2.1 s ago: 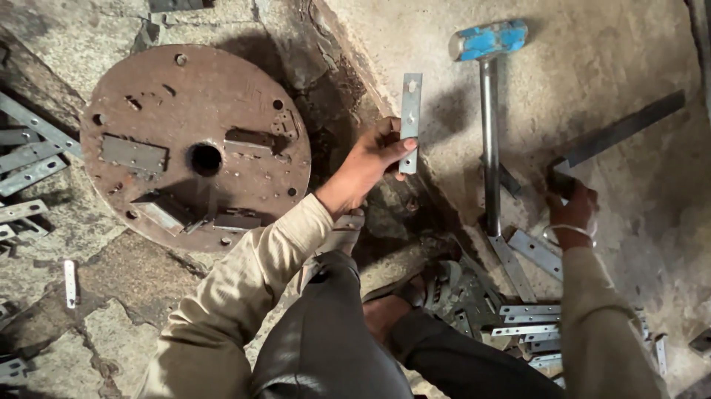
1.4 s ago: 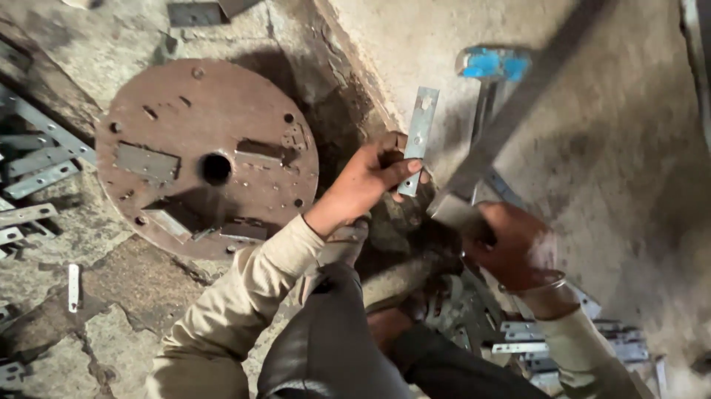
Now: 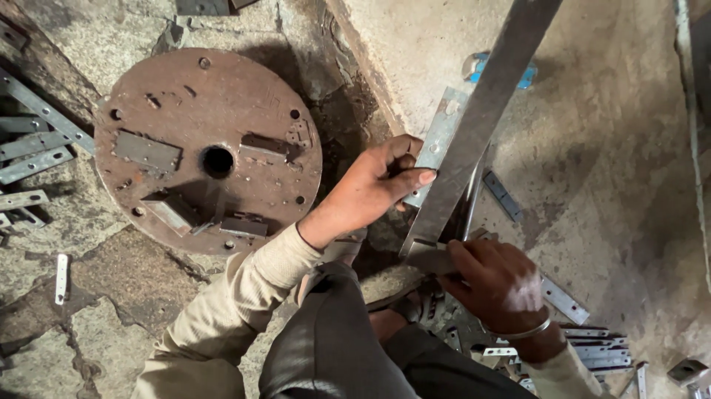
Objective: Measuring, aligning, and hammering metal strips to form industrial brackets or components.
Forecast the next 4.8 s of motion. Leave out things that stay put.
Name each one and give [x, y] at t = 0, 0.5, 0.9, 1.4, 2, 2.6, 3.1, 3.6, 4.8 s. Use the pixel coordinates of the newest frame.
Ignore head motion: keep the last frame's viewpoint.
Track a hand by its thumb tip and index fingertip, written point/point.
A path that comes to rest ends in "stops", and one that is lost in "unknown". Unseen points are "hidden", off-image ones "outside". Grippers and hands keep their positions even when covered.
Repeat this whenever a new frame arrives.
short metal strip with holes: [438, 144] [439, 145] [447, 145] [451, 145] [443, 108] [444, 112] [438, 112] [445, 118] [426, 145]
steel try square: [478, 124] [482, 122] [491, 122] [498, 126] [580, 157] stops
blue-headed hammer with steel handle: [484, 155] [484, 155] [484, 155] [484, 155] [484, 155] [510, 144] [494, 140] [513, 143] [501, 126]
left hand: [430, 176]/[432, 163] [431, 177]/[431, 166] [436, 179]/[434, 172] [430, 176]/[438, 147] [412, 124]/[423, 106] [414, 123]/[424, 112] [414, 126]/[423, 114] [414, 126]/[425, 112] [419, 159]/[420, 162]
right hand: [442, 273]/[451, 246] [439, 270]/[450, 246] [438, 272]/[450, 245] [440, 252]/[454, 235] [520, 181]/[534, 179] [481, 179]/[480, 183] [488, 180]/[475, 192] [498, 181]/[483, 198] [523, 204]/[545, 194]

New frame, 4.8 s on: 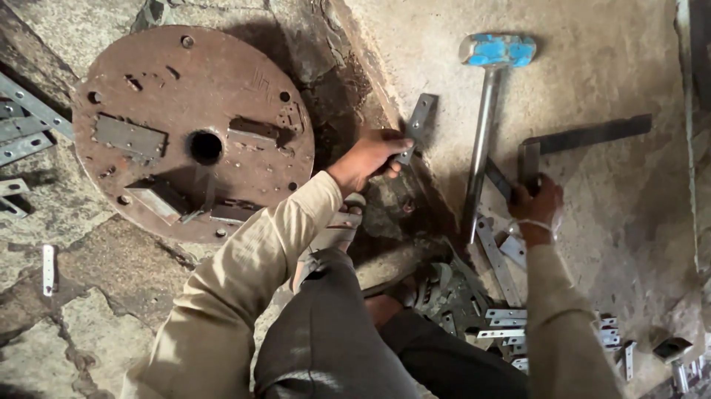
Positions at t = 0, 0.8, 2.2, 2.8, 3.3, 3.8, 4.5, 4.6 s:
short metal strip with holes: [417, 126] [447, 141] [460, 148] [461, 151] [436, 116] [443, 144] [456, 144] [456, 144]
steel try square: [574, 137] [510, 131] [509, 121] [514, 121] [513, 125] [506, 125] [498, 130] [498, 129]
left hand: [409, 141]/[410, 145] [433, 172]/[436, 177] [442, 182]/[432, 191] [443, 185]/[424, 194] [405, 135]/[418, 150] [437, 172]/[436, 173] [442, 183]/[425, 184] [442, 184]/[426, 185]
right hand: [515, 186]/[537, 175] [460, 264]/[462, 235] [453, 274]/[453, 241] [448, 275]/[451, 243] [456, 272]/[459, 239] [453, 275]/[457, 240] [447, 276]/[452, 246] [446, 274]/[451, 246]

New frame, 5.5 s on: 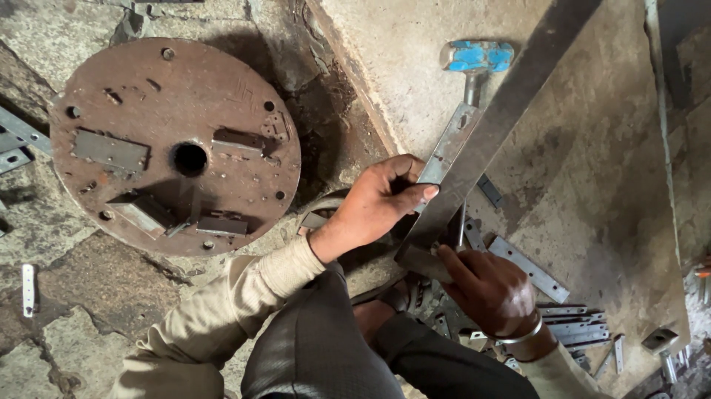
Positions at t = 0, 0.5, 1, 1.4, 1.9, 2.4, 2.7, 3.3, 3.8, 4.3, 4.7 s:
short metal strip with holes: [446, 155] [443, 152] [439, 151] [437, 151] [438, 151] [406, 127] [401, 122] [408, 120] [395, 123] [405, 159] [409, 156]
steel try square: [491, 133] [479, 136] [481, 138] [481, 139] [484, 138] [499, 152] [489, 149] [501, 145] [566, 144] [567, 138] [567, 138]
left hand: [433, 192]/[422, 191] [430, 188]/[421, 193] [427, 184]/[427, 186] [419, 179]/[430, 176] [425, 180]/[434, 181] [401, 138]/[414, 160] [398, 127]/[410, 152] [398, 132]/[410, 148] [401, 147]/[404, 150] [414, 188]/[420, 179] [395, 170]/[395, 153]
right hand: [436, 280]/[440, 250] [440, 279]/[439, 247] [439, 277]/[443, 250] [440, 280]/[444, 250] [441, 274]/[447, 248] [458, 253]/[479, 226] [451, 259]/[471, 228] [457, 245]/[474, 222] [512, 183]/[532, 183] [435, 191]/[441, 173] [450, 155]/[450, 152]

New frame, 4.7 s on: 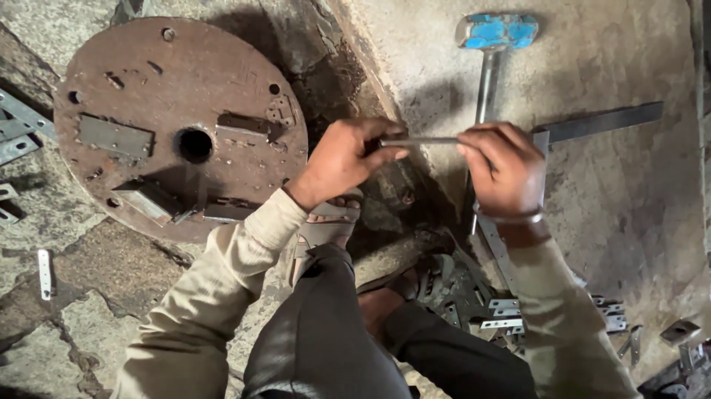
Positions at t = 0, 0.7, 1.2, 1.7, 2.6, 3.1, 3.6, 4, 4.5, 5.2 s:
short metal strip with holes: [420, 141] [422, 108] [405, 120] [422, 105] [427, 108] [379, 122] [377, 163] [399, 150] [412, 151] [417, 151]
steel try square: [587, 124] [587, 124] [587, 124] [587, 124] [587, 124] [587, 124] [575, 123] [549, 137] [424, 132] [425, 124]
blue-headed hammer with steel handle: [488, 89] [497, 91] [468, 144] [530, 140] [540, 147] [469, 143] stops
left hand: [404, 155]/[405, 138] [383, 125]/[385, 111] [393, 126]/[389, 121] [390, 127]/[388, 122] [393, 131]/[389, 126] [378, 99]/[385, 106] [380, 152]/[392, 165] [400, 149]/[406, 159] [414, 160]/[406, 172] [419, 164]/[406, 176]
right hand: [464, 140]/[464, 136] [476, 122]/[491, 121] [462, 185]/[474, 192] [508, 180]/[502, 196] [518, 173]/[513, 185] [489, 159]/[504, 150] [518, 178]/[538, 171] [497, 225]/[513, 219] [448, 279]/[454, 242] [445, 278]/[454, 243]

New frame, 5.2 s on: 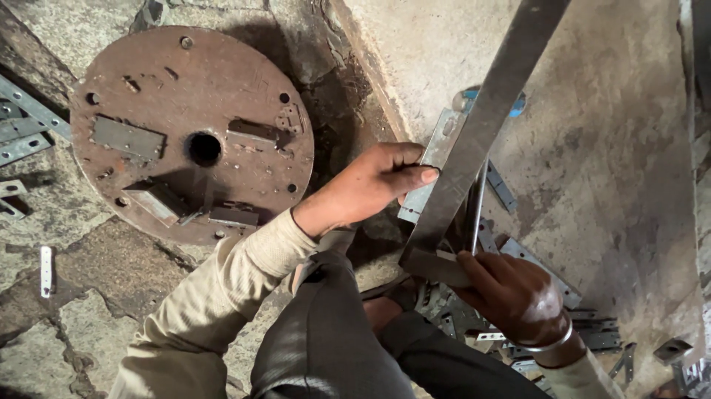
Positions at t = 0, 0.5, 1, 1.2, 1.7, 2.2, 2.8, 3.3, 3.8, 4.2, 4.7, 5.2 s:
short metal strip with holes: [432, 163] [435, 164] [435, 164] [435, 164] [435, 164] [435, 165] [429, 149] [431, 142] [408, 136] [387, 128] [428, 94] [405, 112]
steel try square: [473, 142] [484, 140] [486, 142] [484, 141] [486, 141] [485, 142] [510, 133] [506, 131] [553, 126] [582, 142] [583, 149] [583, 149]
blue-headed hammer with steel handle: [483, 172] [483, 172] [483, 172] [483, 172] [483, 172] [483, 172] [483, 172] [483, 172] [483, 172] [483, 172] [501, 143] [467, 146]
left hand: [435, 176]/[420, 186] [437, 178]/[415, 188] [438, 178]/[412, 188] [438, 179]/[416, 189] [438, 179]/[415, 190] [439, 180]/[421, 190] [419, 154]/[437, 153] [419, 149]/[441, 149] [408, 150]/[415, 135] [389, 126]/[387, 125] [394, 110]/[392, 94] [390, 116]/[385, 116]
right hand: [452, 288]/[462, 254] [449, 288]/[459, 254] [448, 287]/[459, 256] [449, 287]/[459, 256] [449, 288]/[459, 255] [450, 288]/[459, 256] [460, 263]/[477, 238] [460, 262]/[482, 233] [487, 217]/[507, 209] [522, 185]/[541, 187] [469, 166]/[486, 165] [450, 169]/[447, 177]

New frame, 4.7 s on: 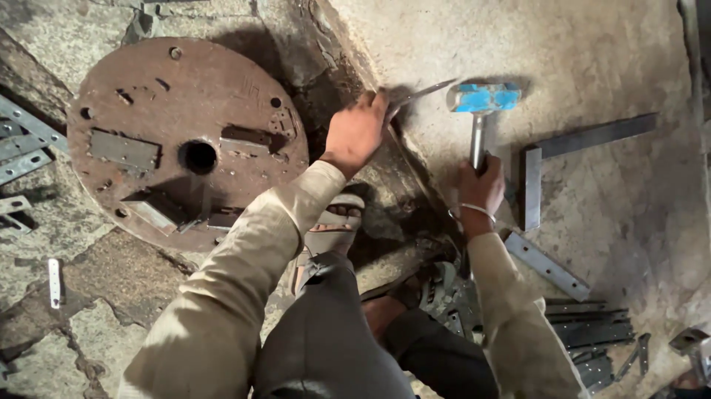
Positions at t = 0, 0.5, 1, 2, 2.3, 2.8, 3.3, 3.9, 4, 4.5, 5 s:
short metal strip with holes: [417, 95] [397, 114] [400, 112] [410, 105] [400, 113] [422, 156] [401, 144] [411, 141] [414, 143] [420, 155] [421, 160]
steel try square: [580, 139] [580, 139] [580, 139] [580, 139] [580, 139] [580, 139] [580, 139] [577, 148] [571, 150] [464, 139] [458, 144]
blue-headed hammer with steel handle: [478, 142] [437, 148] [445, 146] [486, 132] [504, 133] [483, 132] stops
left hand: [383, 113]/[381, 97] [382, 119]/[377, 119] [386, 122]/[383, 121] [375, 129]/[368, 133] [386, 129]/[388, 116] [415, 138]/[412, 164] [398, 130]/[402, 160] [407, 134]/[413, 149] [411, 143]/[417, 153] [419, 160]/[413, 174] [425, 170]/[413, 182]
right hand: [464, 165]/[482, 163] [442, 169]/[440, 177] [457, 167]/[465, 175] [482, 151]/[477, 168] [493, 154]/[514, 144] [434, 199]/[439, 163] [487, 188]/[492, 188] [525, 196]/[543, 190] [520, 195]/[537, 190] [452, 288]/[461, 272] [447, 289]/[458, 269]

